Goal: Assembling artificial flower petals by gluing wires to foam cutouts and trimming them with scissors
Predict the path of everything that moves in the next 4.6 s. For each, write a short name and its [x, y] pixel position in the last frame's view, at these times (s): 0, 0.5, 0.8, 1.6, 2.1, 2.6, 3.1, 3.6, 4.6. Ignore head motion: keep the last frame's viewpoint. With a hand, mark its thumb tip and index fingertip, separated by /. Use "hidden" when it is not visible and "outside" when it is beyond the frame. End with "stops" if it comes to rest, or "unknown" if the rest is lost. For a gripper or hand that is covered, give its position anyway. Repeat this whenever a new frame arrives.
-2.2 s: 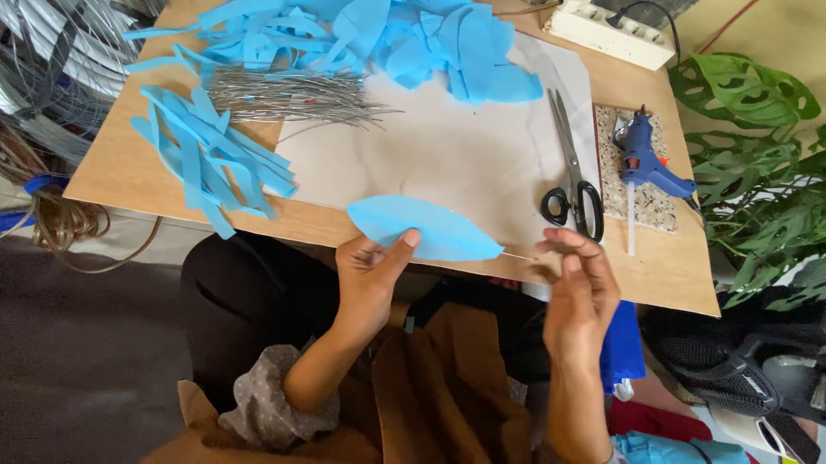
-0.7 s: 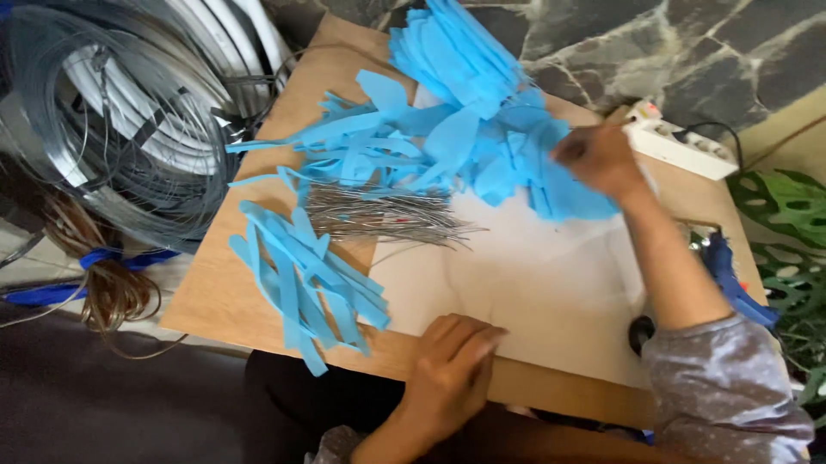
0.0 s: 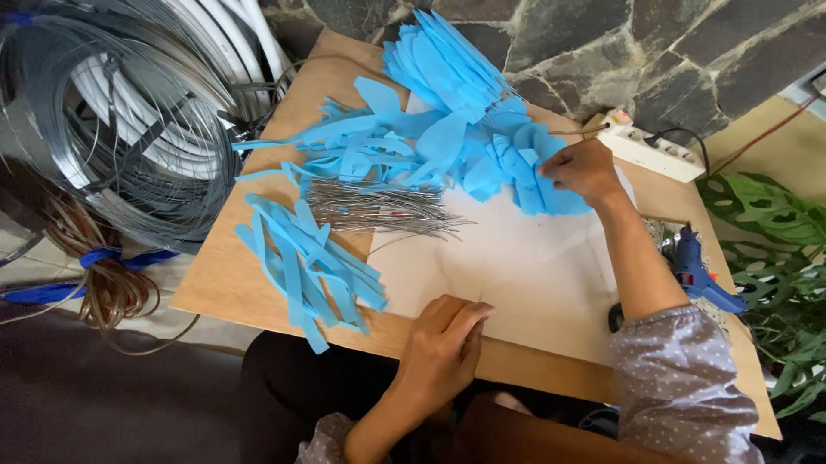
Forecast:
blue foam petal: hidden hidden hidden [610, 238] [514, 287] [512, 298] [520, 284] [496, 284] [496, 284]
blue foam petal: hidden hidden hidden hidden [574, 262] [700, 148] [541, 140] [552, 166] [552, 166]
left hand: [475, 320]/[490, 309] [480, 323]/[492, 313] [480, 324]/[491, 314] [485, 323]/[496, 302] [545, 368]/[542, 317] [550, 368]/[537, 318] [549, 353]/[538, 306] [477, 401]/[495, 391] [433, 363]/[450, 350]
right hand: [539, 171]/[544, 170] [540, 173]/[550, 175] [540, 175]/[548, 174] [624, 276]/[615, 268] [610, 283]/[598, 262] [660, 175]/[654, 164] [549, 183]/[520, 170] [394, 200]/[393, 193] [440, 183]/[443, 188]

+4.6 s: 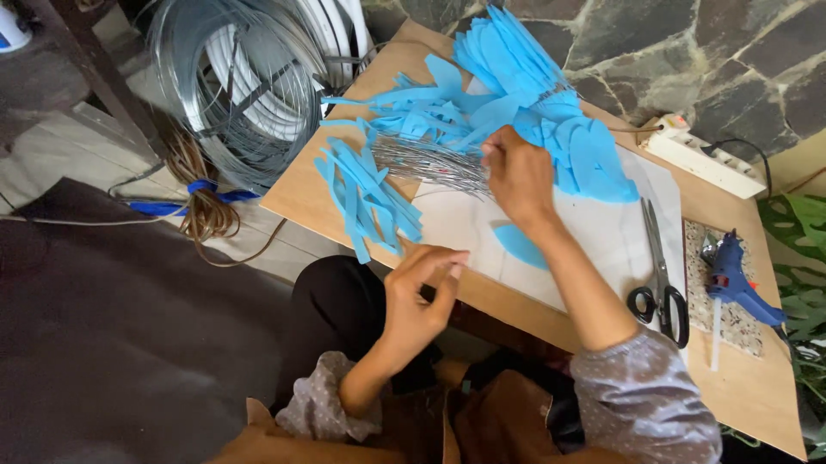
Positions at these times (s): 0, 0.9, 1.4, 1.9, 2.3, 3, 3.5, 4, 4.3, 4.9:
blue foam petal: [521, 244] [521, 244] [560, 259] [583, 263] stops
thin metal wire: [472, 164] [493, 252] [503, 271] [551, 318] [547, 317] [547, 311] [551, 302] [549, 307] [546, 300] [547, 315]
left hand: [455, 271]/[470, 258] [473, 236]/[477, 217] [488, 263]/[497, 251] [561, 302]/[563, 290] [562, 298]/[560, 276] [560, 291]/[562, 286] [565, 318]/[569, 299] [563, 313]/[565, 283] [561, 305]/[559, 275] [544, 274]/[548, 269]
right hand: [486, 148]/[487, 151] [514, 250]/[508, 263] [564, 308]/[573, 280] [559, 339]/[551, 333] [547, 351]/[543, 339] [545, 350]/[537, 339] [549, 341]/[541, 334] [547, 346]/[539, 340] [551, 355]/[550, 348] [561, 358]/[554, 354]

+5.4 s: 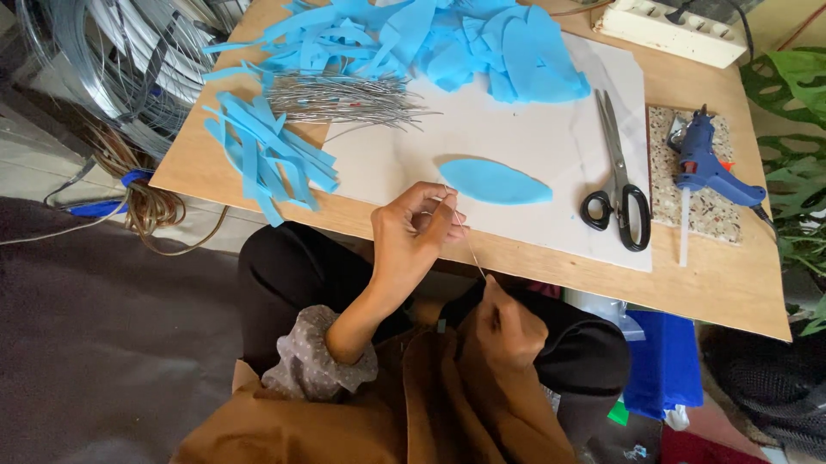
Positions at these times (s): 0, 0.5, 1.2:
thin metal wire: [469, 244] [575, 225] [493, 197]
left hand: [451, 201]/[457, 198] [494, 225]/[487, 192] [479, 222]/[476, 192]
right hand: [491, 285]/[488, 286] [601, 247]/[599, 241] [531, 231]/[521, 222]

